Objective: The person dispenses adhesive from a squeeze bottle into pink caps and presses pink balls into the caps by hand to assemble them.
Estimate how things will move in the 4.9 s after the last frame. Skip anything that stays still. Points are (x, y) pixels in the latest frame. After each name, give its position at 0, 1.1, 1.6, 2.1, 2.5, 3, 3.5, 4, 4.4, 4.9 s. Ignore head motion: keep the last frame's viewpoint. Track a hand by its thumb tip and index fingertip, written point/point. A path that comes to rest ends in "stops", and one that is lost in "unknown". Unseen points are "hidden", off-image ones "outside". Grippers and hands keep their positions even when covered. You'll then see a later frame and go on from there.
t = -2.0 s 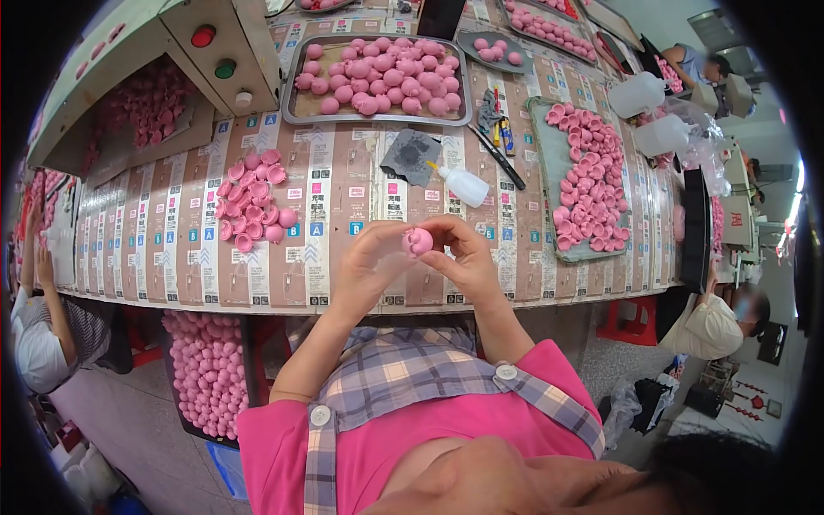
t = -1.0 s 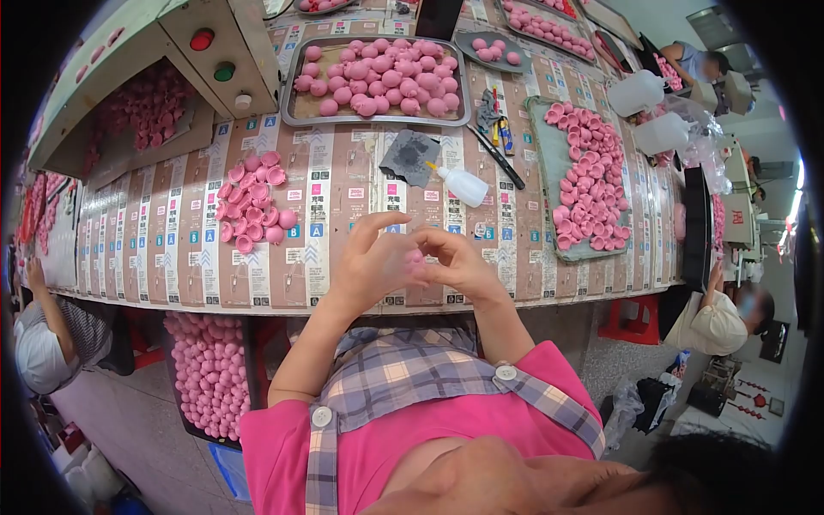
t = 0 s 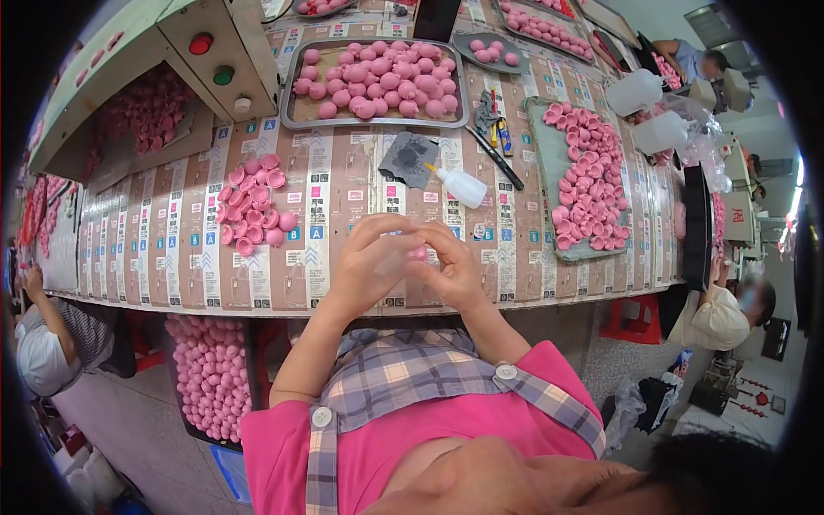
white squeeze glue bottle: (463, 188) (463, 188) (463, 188) (463, 188) (463, 188) (462, 186) (472, 206) (464, 245) (456, 241) (475, 231)
pink plastic ball: (417, 254) (414, 193) (429, 72) hidden hidden hidden hidden hidden hidden hidden
pink plastic cap: (287, 221) (287, 221) (287, 223) (288, 224) (312, 212) (378, 224) (385, 229) stops
left hand: (412, 263)/(418, 240) (401, 244)/(393, 213) (293, 224)/(290, 214) (290, 231)/(284, 214) (316, 221)/(312, 204) (363, 226)/(374, 206) (371, 236)/(376, 212) (374, 242)/(385, 211) stops
right hand: (408, 266)/(408, 242) (417, 193)/(409, 183) (453, 62)/(445, 57) (761, 389)/(737, 411) (753, 396)/(721, 418) (465, 186)/(476, 175) (462, 218)/(473, 198) (445, 259)/(476, 224) (439, 252)/(464, 225) (462, 246)/(483, 216)

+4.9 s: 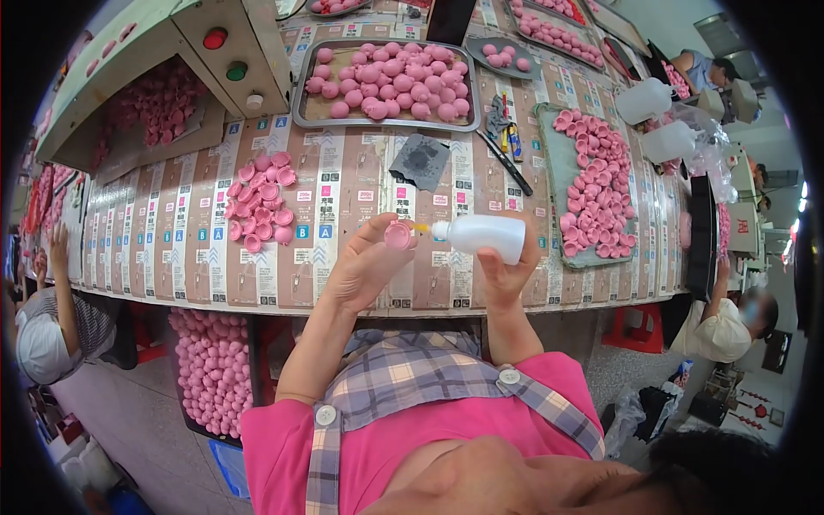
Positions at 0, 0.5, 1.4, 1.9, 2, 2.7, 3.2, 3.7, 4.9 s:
white squeeze glue bottle: (485, 236) (469, 240) (475, 240) (474, 240) (474, 240) (472, 186) (462, 188) stops
pink plastic cap: (399, 234) (399, 236) (392, 237) (393, 235) (394, 235) (361, 223) (378, 220) (420, 242) hidden
left hand: (385, 245)/(394, 214) (388, 242)/(394, 217) (371, 238)/(387, 216) (381, 243)/(390, 218) (387, 247)/(391, 219) (364, 241)/(351, 218) (368, 232)/(369, 195) (409, 255)/(415, 226) (379, 235)/(384, 223)
right hand: (473, 250)/(494, 221) (454, 248)/(479, 226) (461, 249)/(486, 228) (461, 249)/(484, 228) (462, 248)/(484, 229) (466, 197)/(480, 186) (458, 196)/(475, 186) stops

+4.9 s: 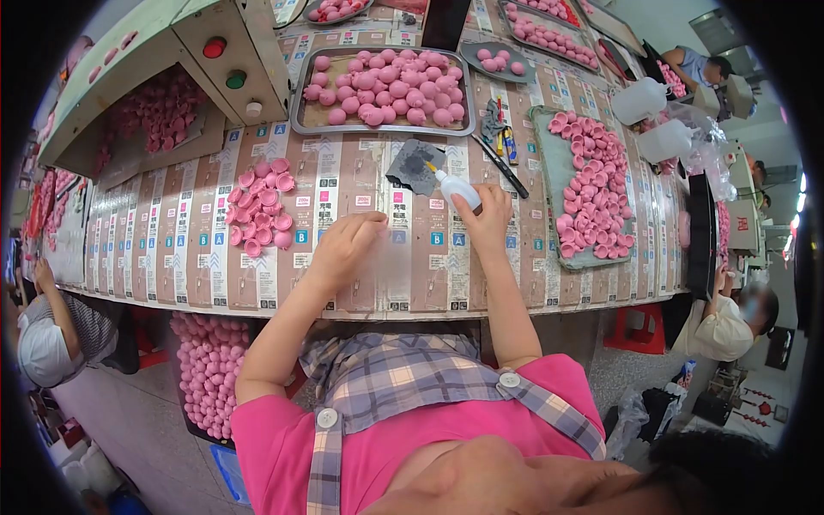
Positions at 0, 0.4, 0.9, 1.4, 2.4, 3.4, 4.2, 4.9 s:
pink plastic cap: hidden (395, 225) (418, 240) (415, 249) (423, 246) (431, 252) (359, 222) (377, 224)
left hand: (376, 239)/(380, 226) (389, 241)/(389, 213) (403, 252)/(412, 218) (397, 244)/(421, 226) (406, 240)/(437, 234) (413, 255)/(432, 231) (346, 237)/(352, 204) (364, 235)/(371, 202)

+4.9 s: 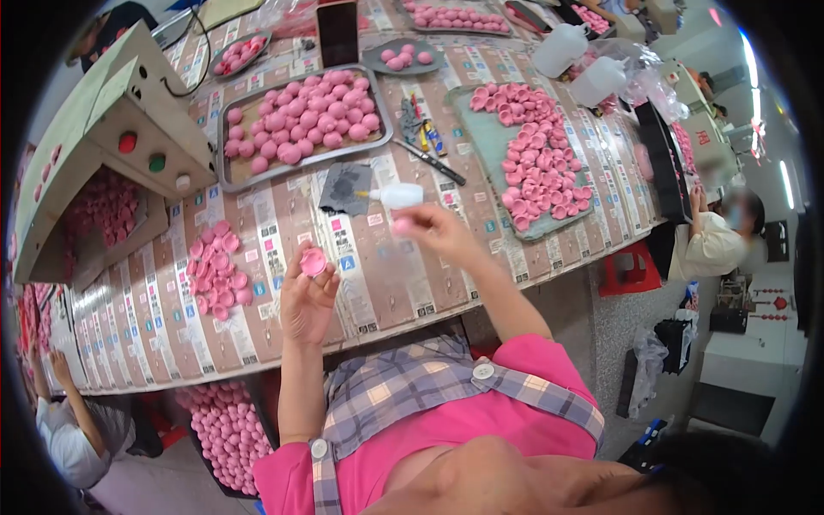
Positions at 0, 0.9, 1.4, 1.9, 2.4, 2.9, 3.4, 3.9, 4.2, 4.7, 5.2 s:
pink plastic cap: (313, 261) (344, 274) (342, 278) (350, 292) (354, 288) (353, 289) (358, 293) (356, 294) (352, 294) (354, 285) (338, 277)
pink plastic half-ball: (403, 225) (355, 271) (351, 274) (358, 288) (360, 285) (360, 286) (363, 291) (362, 291) (358, 289) (358, 283) (343, 274)
left hand: (302, 276)/(303, 242) (341, 290)/(337, 260) (347, 291)/(335, 261) (363, 305)/(343, 274) (358, 294)/(348, 276) (355, 293)/(352, 278) (360, 299)/(357, 282) (359, 299)/(356, 279) (362, 295)/(350, 275) (362, 292)/(346, 270) (350, 288)/(339, 262)
right hand: (411, 222)/(407, 211) (363, 282)/(357, 257) (358, 286)/(349, 261) (366, 294)/(351, 274) (356, 302)/(343, 283) (353, 302)/(347, 283) (359, 303)/(346, 285) (356, 305)/(348, 285) (367, 288)/(334, 270) (366, 268)/(338, 273) (351, 268)/(338, 258)

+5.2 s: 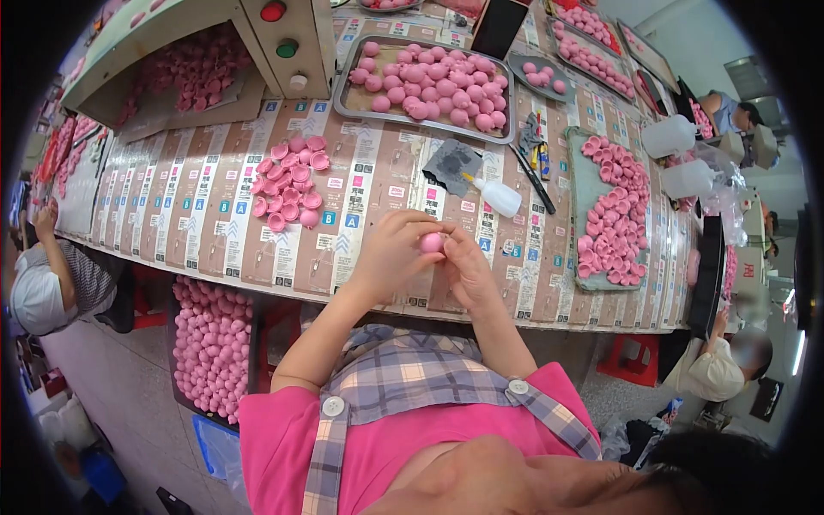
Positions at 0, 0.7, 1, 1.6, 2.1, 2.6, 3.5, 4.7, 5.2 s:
white squeeze glue bottle: (498, 197) (498, 197) (500, 199) (497, 219) (464, 242) (524, 248) (494, 260) (518, 250) (505, 258)
pink plastic cap: (309, 218) (309, 218) (313, 216) (367, 221) (434, 241) (427, 245) stops
left hand: (438, 257)/(440, 229) (305, 218)/(298, 205) (317, 227)/(312, 205) (370, 222)/(368, 202) (429, 236)/(441, 226) (416, 243)/(435, 224) (412, 238)/(436, 226) (407, 240)/(425, 222) (420, 243)/(430, 232)
right hand: (448, 239)/(434, 225) (474, 148)/(473, 139) (500, 203)/(513, 191) (493, 231)/(501, 218) (463, 253)/(468, 234) (530, 261)/(534, 233) (485, 271)/(511, 247) (515, 263)/(530, 241) (495, 267)/(519, 244)

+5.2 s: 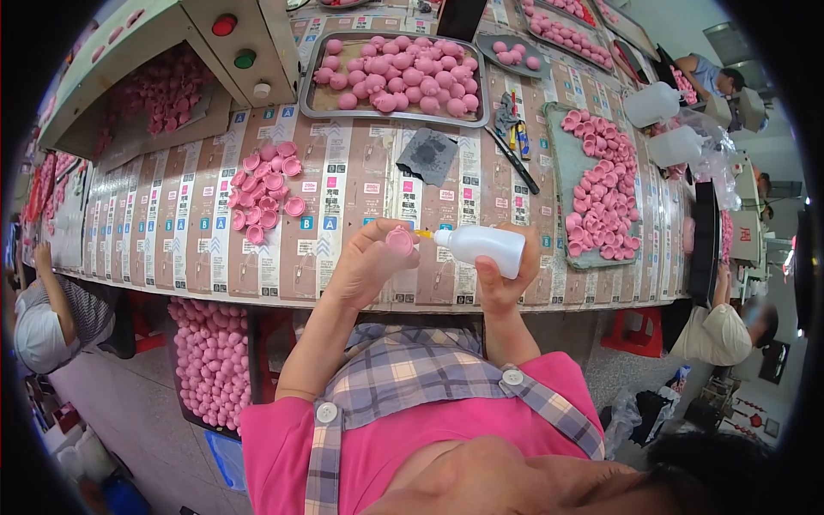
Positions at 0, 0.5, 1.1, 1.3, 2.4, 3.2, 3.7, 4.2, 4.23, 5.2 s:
white squeeze glue bottle: (484, 247) (485, 247) (485, 253) (478, 256) (484, 183) stops
pink plastic cap: (399, 241) (401, 239) (396, 233) (394, 229) (389, 229) (388, 226) (396, 230) (417, 238) (419, 240) (423, 259)
pink plastic half-ball: hidden hidden hidden hidden hidden (599, 163) (463, 232) (448, 240) (444, 241) (430, 260)
left hand: (393, 240)/(404, 228) (397, 247)/(404, 225) (393, 248)/(393, 215) (394, 244)/(392, 210) (372, 238)/(385, 210) (373, 233)/(385, 205) (387, 239)/(394, 209) (413, 251)/(416, 219) (414, 252)/(417, 221) (439, 278)/(426, 241)
right hand: (473, 259)/(497, 232) (469, 260)/(498, 231) (469, 265)/(497, 239) (459, 270)/(490, 240) (477, 194)/(488, 182) (593, 167)/(595, 159) (464, 240)/(470, 223) (447, 252)/(455, 227) (445, 252)/(452, 227) (436, 273)/(421, 245)

